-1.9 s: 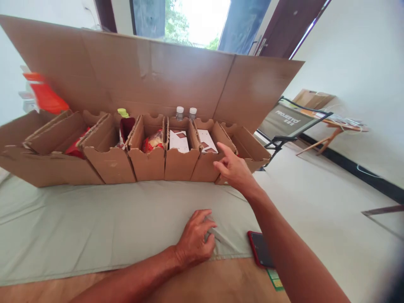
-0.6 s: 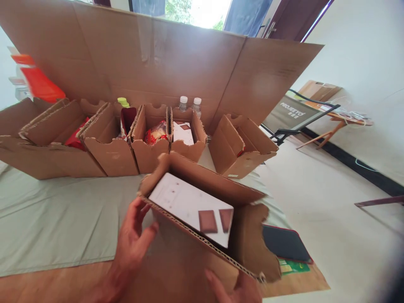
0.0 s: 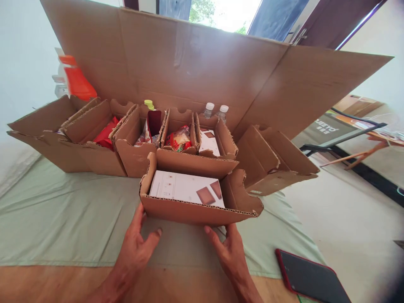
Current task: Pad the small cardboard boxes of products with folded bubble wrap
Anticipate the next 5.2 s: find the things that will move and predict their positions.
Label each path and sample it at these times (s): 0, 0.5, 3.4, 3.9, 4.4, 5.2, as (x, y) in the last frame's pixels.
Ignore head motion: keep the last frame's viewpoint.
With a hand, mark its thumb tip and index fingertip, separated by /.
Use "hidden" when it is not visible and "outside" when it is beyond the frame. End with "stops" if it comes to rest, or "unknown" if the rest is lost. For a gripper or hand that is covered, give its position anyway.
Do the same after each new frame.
cardboard box with white product carton: (193, 192) (191, 189) (194, 181) stops
bubble wrap sheet: hidden hidden outside (62, 294) (97, 279) (111, 241)
left hand: (155, 222)/(148, 197) (158, 218)/(149, 196) outside (51, 282)/(77, 269) (103, 203)/(104, 183) (87, 282)/(98, 248)
right hand: (209, 223)/(214, 209) (229, 225)/(232, 183) unknown

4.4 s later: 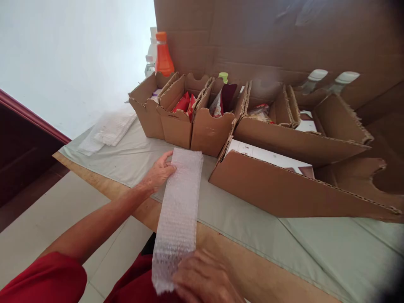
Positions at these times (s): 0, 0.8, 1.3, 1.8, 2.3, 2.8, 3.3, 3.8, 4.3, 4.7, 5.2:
bubble wrap sheet: (178, 217) (183, 197) (183, 195) (184, 193) (184, 190) (183, 190) (182, 191) (201, 228) outside (340, 181) (332, 188)
left hand: (178, 167)/(176, 153) (166, 217)/(172, 198) (164, 235)/(175, 219) (166, 212)/(172, 202) (170, 199)/(175, 192) (174, 194)/(175, 185) (169, 201)/(171, 188) (194, 234)/(205, 224) (206, 217)/(213, 209) (209, 219)/(218, 213) (211, 219)/(219, 216)
right hand: (176, 286)/(171, 287) (197, 229)/(191, 221) (189, 232)/(179, 228) (188, 227)/(182, 220) (192, 217)/(188, 207) (194, 208)/(190, 199) (191, 198)/(187, 189) (205, 231)/(206, 219) outside (345, 180)/(327, 168) (336, 180)/(324, 180)

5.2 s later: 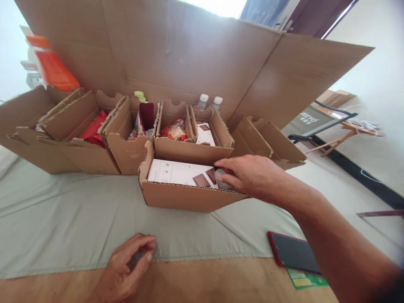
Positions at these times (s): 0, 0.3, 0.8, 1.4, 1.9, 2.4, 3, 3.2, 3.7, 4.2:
cardboard box with white product carton: (189, 179) (189, 179) (164, 206) (154, 207) (273, 252) (276, 236) (259, 193) (256, 190) (238, 154) (235, 145)
bubble wrap sheet: (223, 178) (225, 179) (211, 204) (201, 204) (307, 290) (299, 269) (272, 217) (264, 214) hidden hidden
left hand: (148, 250)/(156, 242) (126, 222)/(122, 195) (126, 254)/(120, 218) (121, 264)/(102, 223) (205, 225)/(201, 192) (254, 287)/(223, 218) (235, 239)/(231, 199) (235, 232)/(230, 195) (216, 185)/(213, 174) (216, 191)/(214, 176)
right hand: (223, 173)/(219, 173) (263, 201)/(262, 186) (208, 233)/(208, 220) (202, 236)/(202, 215) unknown

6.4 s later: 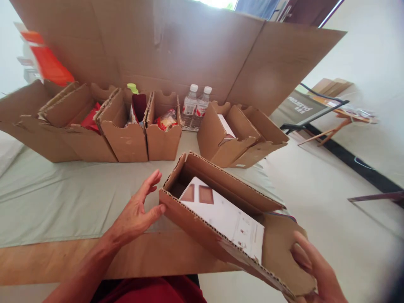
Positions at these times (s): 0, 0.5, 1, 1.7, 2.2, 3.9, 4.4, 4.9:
cardboard box with white product carton: (224, 223) (193, 188) (194, 176) (184, 168) (193, 174) (200, 166) stops
left hand: (164, 202)/(157, 172) (147, 204)/(142, 180) (146, 204)/(137, 180) (155, 197)/(142, 152) (148, 211)/(139, 181) (82, 187)/(82, 169) outside (14, 217)/(36, 206)

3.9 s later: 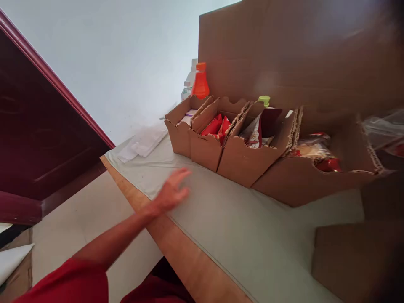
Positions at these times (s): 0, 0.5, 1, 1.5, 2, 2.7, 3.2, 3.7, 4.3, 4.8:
bubble wrap sheet: (150, 141) (148, 136) (166, 181) (202, 251) (204, 234) (209, 237) (212, 238) (218, 239) (220, 236) (231, 254)
left hand: (188, 187)/(192, 172) (139, 141)/(136, 140) (158, 191)/(166, 189) (180, 280)/(194, 276) (176, 272)/(183, 244) (183, 264)/(192, 256) (192, 259)/(200, 244) (198, 240)/(208, 236) (212, 228)/(214, 218) (227, 266)/(230, 245)

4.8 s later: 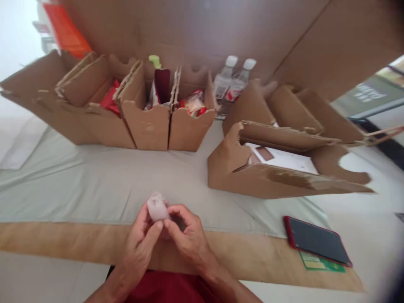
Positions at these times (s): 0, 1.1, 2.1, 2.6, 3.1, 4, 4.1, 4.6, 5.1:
cardboard box with white product carton: (278, 164) (278, 164) (278, 164) (225, 181) (237, 201) (221, 163) (227, 160) (238, 123) (238, 123)
bubble wrap sheet: (158, 208) (280, 144) (246, 162) (178, 176) (172, 194) (209, 192) (215, 186) hidden hidden
left hand: (159, 218)/(161, 200) (193, 205)/(193, 198) (209, 199)/(213, 168) (181, 215)/(172, 180) (172, 247)/(161, 203) (218, 253)/(214, 207) (221, 259)/(225, 212) (228, 190)/(235, 170) (215, 173)/(217, 151)
right hand: (166, 221)/(163, 218) (298, 132)/(295, 140) unknown

